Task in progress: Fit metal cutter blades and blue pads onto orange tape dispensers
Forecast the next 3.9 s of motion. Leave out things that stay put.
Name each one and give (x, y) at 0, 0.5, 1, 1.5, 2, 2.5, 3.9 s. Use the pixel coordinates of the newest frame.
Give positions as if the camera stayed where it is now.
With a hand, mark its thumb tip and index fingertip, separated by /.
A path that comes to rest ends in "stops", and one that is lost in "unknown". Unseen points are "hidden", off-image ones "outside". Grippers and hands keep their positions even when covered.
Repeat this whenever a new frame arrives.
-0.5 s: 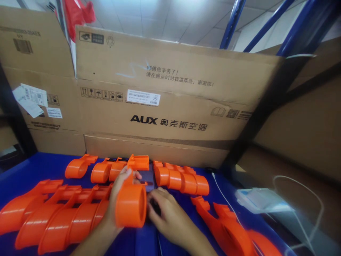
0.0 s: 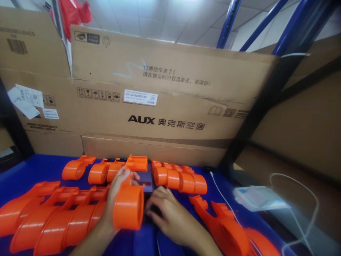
orange tape dispenser: (128, 198) (131, 206) (140, 210) (142, 212) (145, 213) (143, 211) (137, 208)
metal cutter blade: hidden (155, 186) (165, 173) (165, 174) (163, 174) (158, 170) (142, 166)
left hand: (132, 169)/(131, 174) (136, 170)/(134, 176) (143, 175)/(142, 176) (144, 178)/(143, 174) (147, 179)/(143, 173) (142, 176)/(140, 172) (135, 173)/(135, 173)
right hand: (151, 211)/(148, 212) (162, 183)/(157, 184) (171, 173)/(168, 171) (173, 172)/(169, 172) (169, 175)/(165, 173) (169, 176)/(164, 172) (165, 182)/(162, 177)

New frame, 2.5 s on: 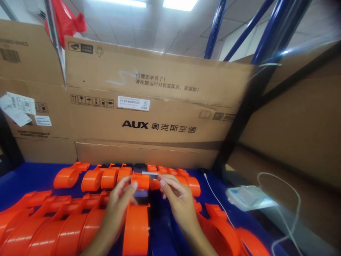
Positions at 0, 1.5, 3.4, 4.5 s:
orange tape dispenser: (136, 216) (130, 214) (129, 219) (140, 226)
metal cutter blade: (150, 174) (135, 171) (138, 172) (141, 178)
black plastic clip: hidden (154, 183) (136, 176) (141, 184)
left hand: (135, 181)/(134, 177) (128, 178)/(129, 178) (132, 178)/(135, 187) (144, 189)/(141, 182)
right hand: (161, 180)/(156, 175) (158, 186)/(155, 180) (168, 195)/(170, 201) (159, 184)/(161, 182)

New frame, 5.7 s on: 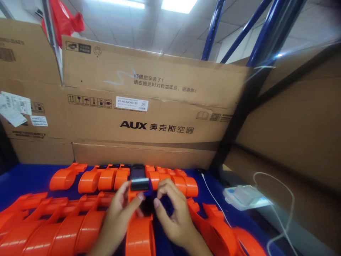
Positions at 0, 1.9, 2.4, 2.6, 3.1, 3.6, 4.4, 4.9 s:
orange tape dispenser: (140, 228) (128, 226) (149, 232) (147, 228) (152, 218) (149, 213) (130, 193) (129, 193)
blue plastic pad: (163, 201) (121, 182) (141, 197) (138, 192) (147, 187) (146, 190) (149, 200) (148, 198)
left hand: (143, 191)/(139, 182) (121, 182)/(133, 176) (145, 198)/(149, 187) (139, 193)/(142, 179) (138, 193)/(135, 179) (138, 190)/(133, 176) (135, 191)/(130, 173) (139, 190)/(131, 175)
right hand: (157, 195)/(159, 199) (155, 200)/(158, 205) (157, 182)/(161, 192) (157, 183)/(156, 186) (157, 189)/(158, 176) (151, 195)/(151, 181) (143, 211)/(146, 181) (145, 207)/(145, 181)

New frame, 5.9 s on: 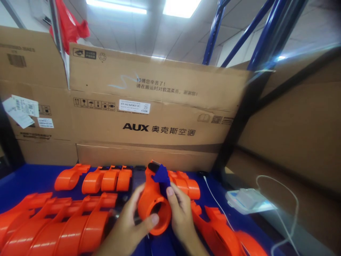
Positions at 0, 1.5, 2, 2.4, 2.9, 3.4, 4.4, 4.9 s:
orange tape dispenser: (153, 201) (76, 174) (82, 177) (74, 185) stops
orange tape dispenser: (69, 178) hidden hidden hidden (66, 175) (61, 157) (147, 209) (135, 209)
black plastic clip: (153, 167) (89, 159) (93, 164) hidden hidden hidden hidden hidden
left hand: (153, 211)/(147, 182) (81, 166)/(81, 163) (88, 170)/(86, 166) (84, 164)/(84, 162) (78, 167)/(71, 167) (69, 151)/(65, 148) (142, 195)/(141, 188) (133, 178)/(138, 180)
right hand: (166, 187)/(158, 186) (167, 183)/(155, 185) (166, 184)/(153, 187) (167, 185)/(153, 187) (168, 184)/(155, 187) (168, 185)/(155, 191) (165, 179)/(161, 182) (153, 188)/(150, 188)

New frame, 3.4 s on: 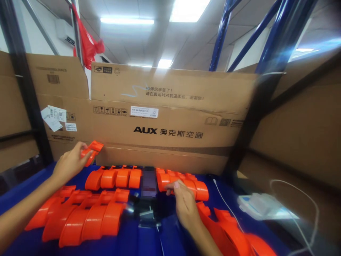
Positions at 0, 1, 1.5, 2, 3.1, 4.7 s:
orange tape dispenser: (86, 155) (157, 202) (146, 202) (133, 205) (147, 212) (153, 213)
left hand: (92, 150)/(88, 148) (152, 189)/(152, 184) (144, 176)/(149, 178) (135, 175)/(138, 182) (147, 183)/(148, 186) (147, 185)/(148, 178)
right hand: (176, 182)/(164, 188) (173, 177)/(170, 181) (162, 186)/(159, 186) (154, 215)/(152, 215) (171, 179)/(169, 181) (173, 180)/(170, 178)

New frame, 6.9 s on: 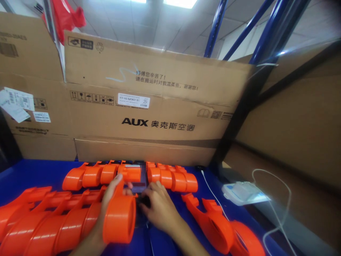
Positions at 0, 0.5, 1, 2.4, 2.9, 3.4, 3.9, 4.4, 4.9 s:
orange tape dispenser: (120, 208) (138, 214) (144, 221) (130, 213) (136, 218) (139, 220) stops
metal cutter blade: (133, 166) (140, 170) (146, 174) (137, 169) (138, 174) (141, 178) (141, 178) (142, 179) (146, 181)
black plastic clip: (144, 201) (155, 175) (148, 180) (135, 173) (138, 178) (141, 183) (141, 183) (142, 185) (144, 187)
blue plastic pad: hidden hidden hidden (154, 185) (159, 184) (159, 188) (158, 193) (158, 194) (153, 192)
left hand: (126, 173)/(129, 184) (135, 181)/(134, 173) (142, 190)/(141, 177) (135, 179)/(133, 182) (140, 183)/(137, 179) (145, 188)/(140, 179) (143, 188)/(138, 178) (145, 189)/(140, 179) (149, 191)/(142, 175)
right hand: (143, 202)/(142, 198) (160, 181)/(158, 174) (157, 186)/(152, 176) (160, 189)/(159, 191) (160, 179)/(163, 176) (158, 188)/(159, 186) (155, 192)/(157, 198) (153, 193)/(156, 200) (160, 184)/(154, 171)

